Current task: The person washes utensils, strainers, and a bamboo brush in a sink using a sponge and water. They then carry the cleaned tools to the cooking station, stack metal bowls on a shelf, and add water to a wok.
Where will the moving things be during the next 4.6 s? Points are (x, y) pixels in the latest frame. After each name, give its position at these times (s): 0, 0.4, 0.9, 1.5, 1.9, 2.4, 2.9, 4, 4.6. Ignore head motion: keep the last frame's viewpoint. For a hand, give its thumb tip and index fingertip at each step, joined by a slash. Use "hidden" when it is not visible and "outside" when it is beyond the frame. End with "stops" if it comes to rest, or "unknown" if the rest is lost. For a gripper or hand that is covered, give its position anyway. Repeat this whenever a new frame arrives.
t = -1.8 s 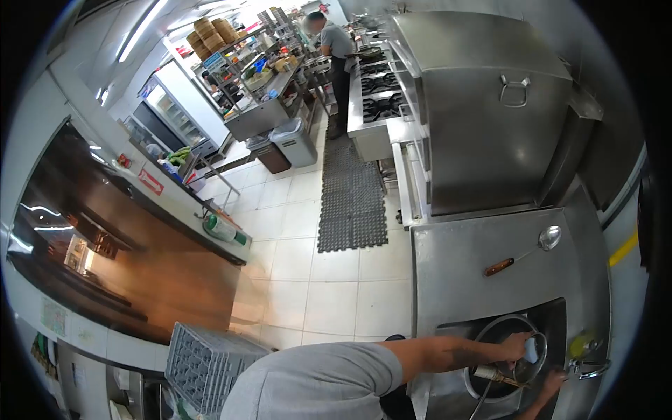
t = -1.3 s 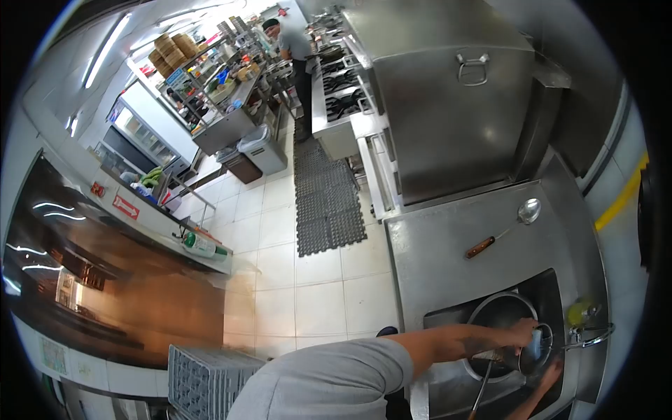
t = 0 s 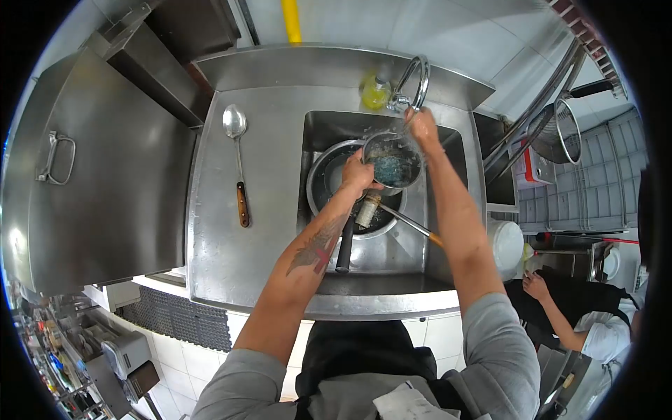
small steel bowl: (393, 161) (388, 151) (345, 124) (358, 118) (287, 93) (282, 94) stops
blue-green sponge: (391, 169) (388, 158) (349, 128) (358, 117) (395, 150) (397, 164) hidden hidden hidden
bamboo wok brush: (371, 205) (371, 205) (371, 205) (371, 205) (371, 205) (373, 177) (352, 190) (345, 210) (355, 227)
left hand: (373, 166)/(372, 149) (370, 153)/(371, 140) (328, 120)/(331, 109) (347, 119)/(348, 112) (279, 105)/(274, 112) (383, 207)/(366, 205) (356, 224)/(339, 207) (342, 237)/(332, 217) (357, 229)/(363, 245)
right hand: (409, 109)/(405, 113) (402, 128)/(404, 132) (387, 132)/(383, 139) (366, 123)/(369, 111) (414, 144)/(394, 139) (382, 168)/(400, 174) (362, 161)/(362, 169) (356, 173)/(367, 168) (380, 171)/(364, 183)

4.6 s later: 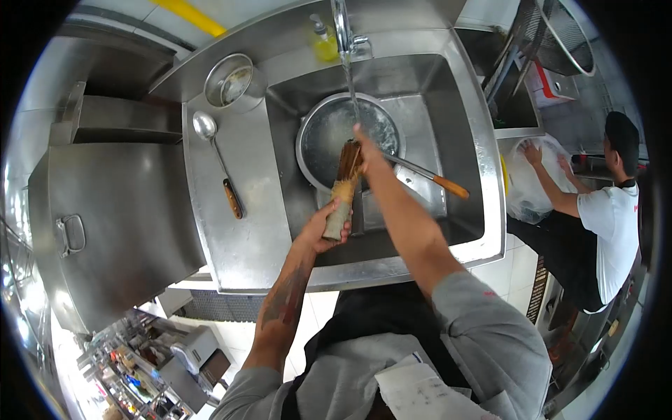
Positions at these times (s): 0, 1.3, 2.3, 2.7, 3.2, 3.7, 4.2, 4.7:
blue-green sponge: hidden (343, 93) (370, 118) (379, 127) (340, 127) (374, 119) (360, 160) (349, 130)
bamboo wok brush: (343, 190) (314, 83) (294, 94) (214, 170) (217, 189) stops
round fine-mesh sieve: hidden hidden hidden hidden (331, 126) (356, 140) (359, 127) (250, 142)
left hand: (336, 197)/(349, 211) (296, 64)/(309, 66) (301, 75)/(297, 73) (222, 175)/(199, 182) (346, 145)/(335, 133) (332, 146)/(329, 142) (344, 94)/(340, 107) (259, 157)/(234, 149)
right hand: (356, 123)/(347, 139) (338, 124)/(336, 118) (328, 97)/(324, 114) (371, 133)/(378, 121) (342, 130)/(338, 122) (366, 94)/(361, 100) (357, 165)/(355, 152) (404, 173)/(408, 160)

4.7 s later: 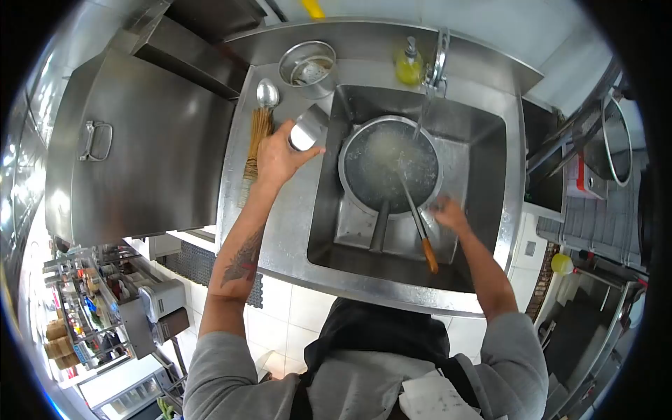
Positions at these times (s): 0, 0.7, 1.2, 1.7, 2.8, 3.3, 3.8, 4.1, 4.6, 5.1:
blue-green sponge: (402, 154) (402, 112) (404, 162) hidden (374, 175) (389, 175) (399, 175) (403, 175) (390, 108) (396, 153)
long ladle with wooden handle: (415, 212) (372, 190) (383, 194) (381, 229) (333, 216) (324, 181) (273, 136) (241, 178) (271, 171) (271, 171)
left hand: (321, 146)/(299, 129) (387, 196)/(387, 201) (376, 221)/(380, 226) (372, 261)/(374, 261) (310, 265)/(306, 243) (299, 252)/(284, 228) (263, 238)/(257, 233) (254, 253)/(251, 251) (336, 232)/(319, 222) (390, 251)/(386, 256)
right hand: (432, 210)/(439, 201) (415, 99)/(403, 101) (403, 149)/(411, 138) (410, 165)/(404, 153) (376, 175)/(373, 157) (311, 132)/(307, 140) (245, 197)/(258, 189) (413, 156)/(399, 153) (393, 88)/(388, 91) (395, 154)/(398, 145)

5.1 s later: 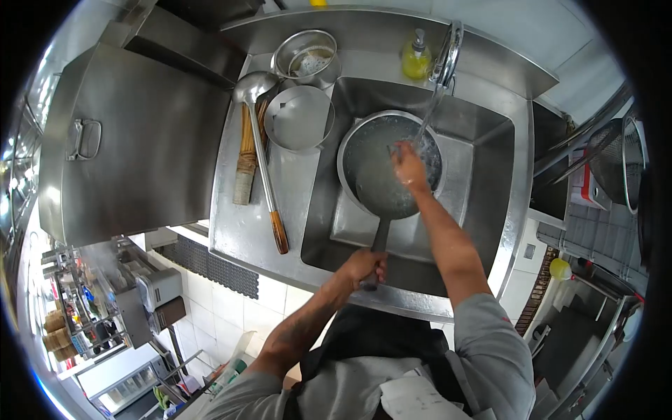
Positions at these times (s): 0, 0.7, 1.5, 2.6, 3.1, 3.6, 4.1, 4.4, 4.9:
blue-green sponge: (397, 151) (360, 179) (348, 157) (396, 159) (327, 135) (349, 149) (369, 162) (412, 166) (377, 155)
large perforated steel skimmer: (388, 173) (367, 150) (379, 168) (281, 148) (203, 152) (197, 177) (236, 114) (234, 117) (244, 111)
left hand: (385, 255)/(381, 261) (339, 245)/(333, 237) (300, 256)/(310, 228) (256, 280)/(231, 259) (213, 282)/(186, 265) (210, 291)/(185, 275) (237, 217)/(219, 198) (235, 216)/(223, 202) (283, 211)/(280, 205)
right hand: (395, 152)/(399, 143) (361, 196)/(352, 176) (338, 188)/(327, 169) (398, 177)/(404, 167) (310, 186)/(318, 177) (289, 189)/(289, 182) (358, 161)/(357, 156) (412, 162)/(401, 161) (366, 147)/(366, 145)

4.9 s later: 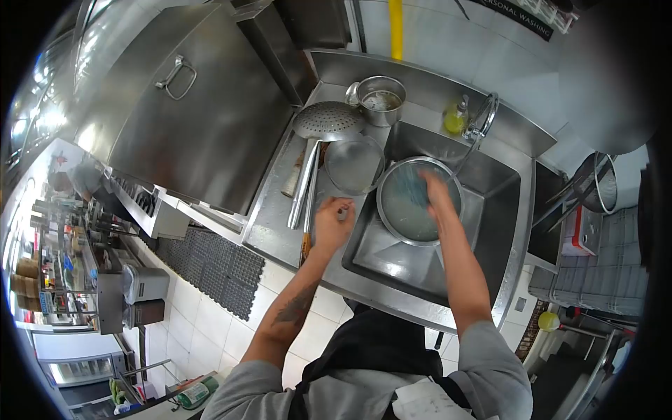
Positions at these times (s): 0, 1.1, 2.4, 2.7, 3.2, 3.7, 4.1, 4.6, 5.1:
blue-green sponge: (417, 187) (382, 95) stops
round fine-mesh sieve: (354, 163) (469, 179) (361, 187) (337, 176) stops
large perforated steel skimmer: (329, 121) (329, 121) (328, 124) (315, 111) (437, 194) (448, 205) (483, 177) (434, 160) (454, 180)
left hand: (352, 206)/(351, 201) (465, 164)/(463, 164) (298, 209)/(281, 203) (278, 200)/(266, 196) (415, 253)/(414, 249) (473, 168)/(470, 168) (467, 208)/(465, 207) (372, 241)/(368, 221) (399, 261)/(408, 260)
right hand: (422, 172)/(418, 173) (483, 155)/(482, 164) (357, 226)/(353, 221) (350, 204)/(346, 195) (464, 128)/(457, 130) (467, 161)/(463, 156) (478, 158)/(473, 151) (465, 152)/(452, 157) (419, 182)/(424, 158)

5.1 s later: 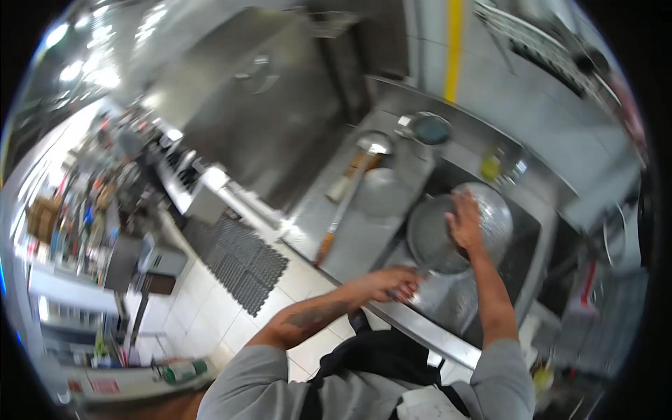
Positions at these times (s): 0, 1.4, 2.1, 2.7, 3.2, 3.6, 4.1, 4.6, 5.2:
long ladle with wooden handle: (348, 199) (403, 213) (483, 212) (484, 227) (481, 269) (474, 279) (427, 275) (401, 262) (238, 287)
large perforated steel skimmer: (481, 218) (300, 175) (416, 204) (436, 219) (441, 227) (458, 240) (456, 244) (445, 215) (253, 228)
left hand: (420, 278)/(428, 280) (265, 297)/(257, 281) (357, 327)/(354, 311) (387, 317)/(386, 303) (413, 294)/(413, 287) (443, 287)/(442, 290) (437, 288)/(435, 288) (362, 289)/(360, 272) (243, 331)/(229, 319)
right hand: (450, 214)/(458, 194) (397, 221)/(391, 220) (481, 199)/(478, 193) (501, 241)/(502, 242) (492, 294)/(490, 297) (470, 326)/(480, 305) (430, 302)/(423, 302) (495, 203)/(492, 202) (320, 181)/(332, 178)

